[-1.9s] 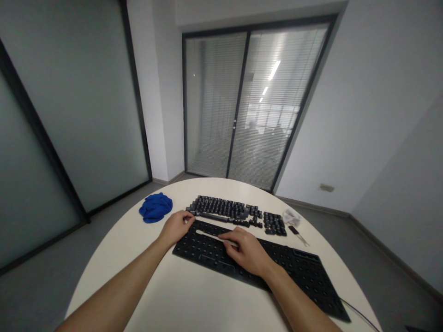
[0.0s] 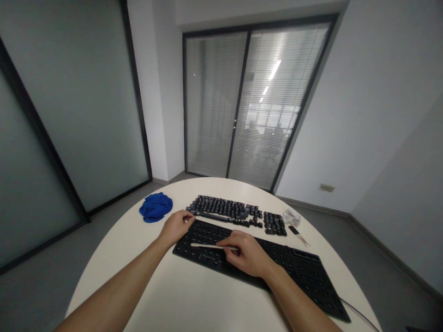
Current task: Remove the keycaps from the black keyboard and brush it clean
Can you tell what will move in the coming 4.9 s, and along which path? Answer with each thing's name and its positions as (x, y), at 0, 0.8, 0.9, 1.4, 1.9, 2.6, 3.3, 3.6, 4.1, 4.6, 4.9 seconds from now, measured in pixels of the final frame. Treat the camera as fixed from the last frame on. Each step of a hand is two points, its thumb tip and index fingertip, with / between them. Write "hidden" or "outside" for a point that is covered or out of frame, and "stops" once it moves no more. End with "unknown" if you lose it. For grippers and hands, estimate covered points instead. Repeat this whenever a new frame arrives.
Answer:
small white cleaning brush: (212, 246) (213, 242) (213, 242) (215, 239) (217, 235) (219, 232) (221, 230) (222, 229) stops
right hand: (228, 251)/(216, 247) (228, 247)/(218, 242) (228, 246)/(218, 242) (229, 243)/(220, 239) (230, 239)/(222, 236) (230, 237)/(223, 233) (231, 235)/(224, 231) (231, 234)/(225, 231) stops

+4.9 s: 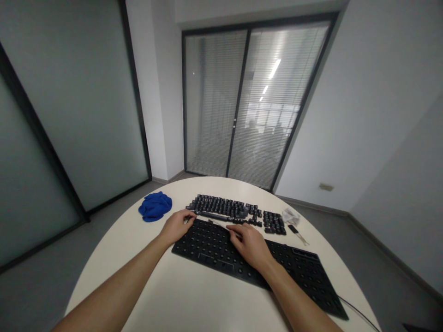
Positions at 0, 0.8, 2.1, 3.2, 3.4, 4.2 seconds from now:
small white cleaning brush: (223, 226) (222, 227) (213, 241) (210, 247) (211, 244) (211, 242)
right hand: (232, 232)/(227, 228) (232, 233)/(226, 228) (227, 247)/(216, 242) (227, 252)/(214, 247) (227, 250)/(215, 245) (227, 248)/(217, 243)

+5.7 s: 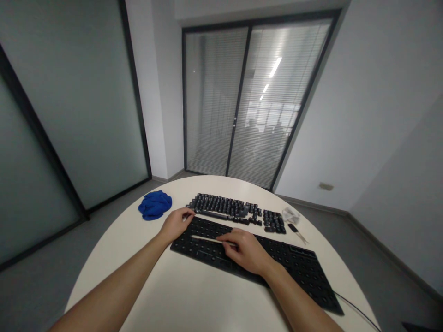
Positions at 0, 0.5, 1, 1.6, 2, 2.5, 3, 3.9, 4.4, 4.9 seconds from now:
small white cleaning brush: (212, 240) (212, 239) (215, 235) (217, 233) (219, 230) (221, 227) (222, 226) (220, 227) (218, 228) (214, 233)
right hand: (226, 245)/(216, 241) (226, 244)/(217, 240) (227, 240)/(219, 237) (228, 237)/(221, 234) (230, 235)/(222, 232) (230, 233)/(224, 228) (231, 232)/(225, 227) (229, 233)/(223, 229) (228, 234)/(221, 229) (226, 239)/(217, 234)

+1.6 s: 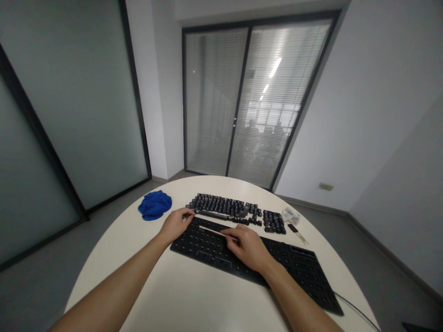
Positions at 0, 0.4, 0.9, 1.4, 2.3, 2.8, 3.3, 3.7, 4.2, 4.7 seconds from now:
small white cleaning brush: (217, 232) (219, 230) (221, 227) (222, 226) (220, 227) (218, 228) (214, 233) (212, 238) (210, 246) (208, 253)
right hand: (228, 237)/(221, 233) (230, 235)/(222, 231) (230, 232)/(224, 228) (231, 232)/(225, 227) (229, 232)/(222, 228) (228, 234)/(221, 229) (225, 239)/(217, 234) (226, 245)/(215, 240) (226, 251)/(213, 246) (225, 255)/(213, 253)

